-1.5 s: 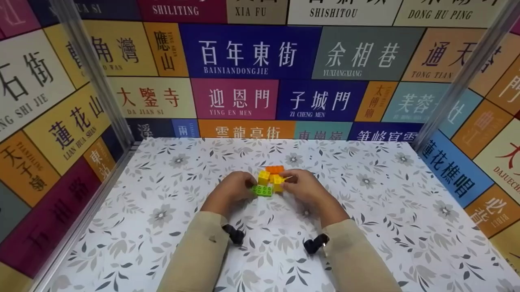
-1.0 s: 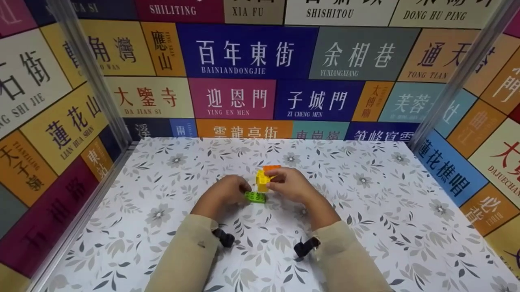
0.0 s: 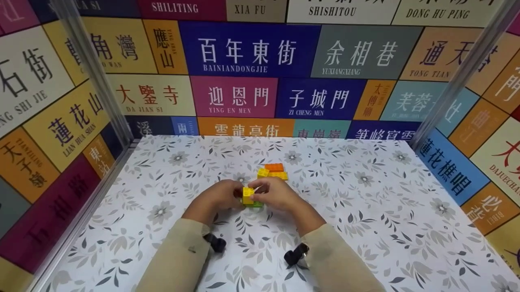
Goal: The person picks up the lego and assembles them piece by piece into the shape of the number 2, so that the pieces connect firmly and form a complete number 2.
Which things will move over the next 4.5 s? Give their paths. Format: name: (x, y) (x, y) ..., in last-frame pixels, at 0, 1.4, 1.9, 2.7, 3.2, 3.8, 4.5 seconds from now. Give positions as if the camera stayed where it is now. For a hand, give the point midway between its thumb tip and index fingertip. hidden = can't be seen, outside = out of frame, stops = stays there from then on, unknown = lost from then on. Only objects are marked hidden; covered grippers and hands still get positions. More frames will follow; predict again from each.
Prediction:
right hand: (255, 188) (254, 189) (253, 189) (252, 190) (252, 190) (270, 170) (285, 160)

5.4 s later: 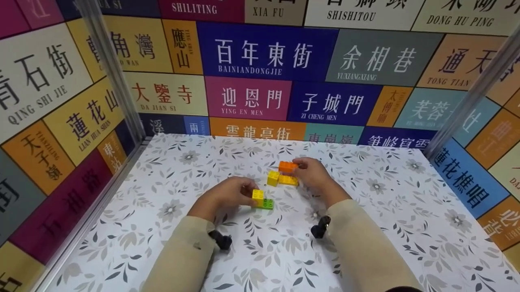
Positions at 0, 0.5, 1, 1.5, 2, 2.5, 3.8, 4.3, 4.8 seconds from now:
orange lego brick: (288, 167) (282, 169) (271, 179) (266, 187) (265, 189) stops
right hand: (297, 162) (292, 164) (281, 174) (277, 181) (276, 184) stops

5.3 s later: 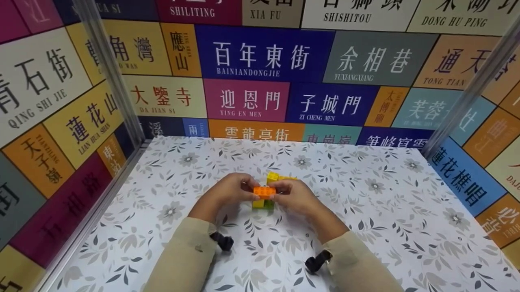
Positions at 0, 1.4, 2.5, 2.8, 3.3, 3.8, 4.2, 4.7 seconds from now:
right hand: (275, 187) (280, 172) (281, 168) (280, 173) (278, 177) stops

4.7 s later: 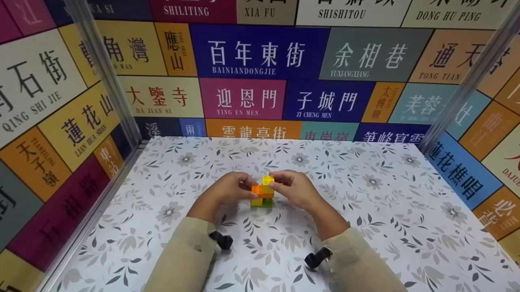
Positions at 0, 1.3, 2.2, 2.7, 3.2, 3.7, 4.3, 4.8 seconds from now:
long yellow flat lego brick: hidden hidden (283, 178) (284, 178) (284, 177) (283, 169) (271, 171) (265, 175)
right hand: (275, 175) (276, 176) (298, 167) (294, 171) (296, 174) (295, 165) (283, 168) (277, 171)

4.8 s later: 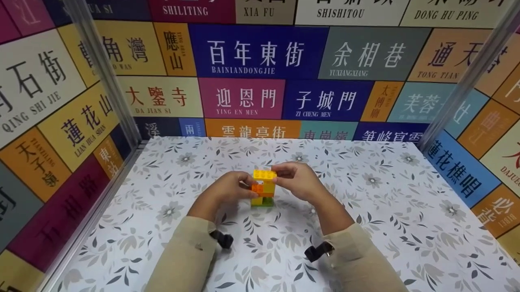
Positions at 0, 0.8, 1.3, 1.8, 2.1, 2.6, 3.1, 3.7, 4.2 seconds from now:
yellow square lego brick: (257, 200) (257, 201) (257, 201) (257, 201) (257, 201) (257, 201) (257, 200) (260, 193) (262, 187)
orange lego brick: (261, 191) (261, 191) (261, 191) (261, 191) (261, 191) (261, 191) (261, 190) (265, 184) (267, 179)
yellow square lego brick: (269, 187) (268, 188) (268, 188) (268, 188) (268, 188) (269, 187) (269, 186) (272, 175) (272, 171)
left hand: (262, 188) (261, 189) (261, 189) (261, 189) (262, 188) (262, 189) (261, 188) (262, 178) (262, 177)
right hand: (277, 170) (273, 172) (272, 173) (272, 174) (273, 175) (275, 175) (276, 184) (282, 175) (283, 173)

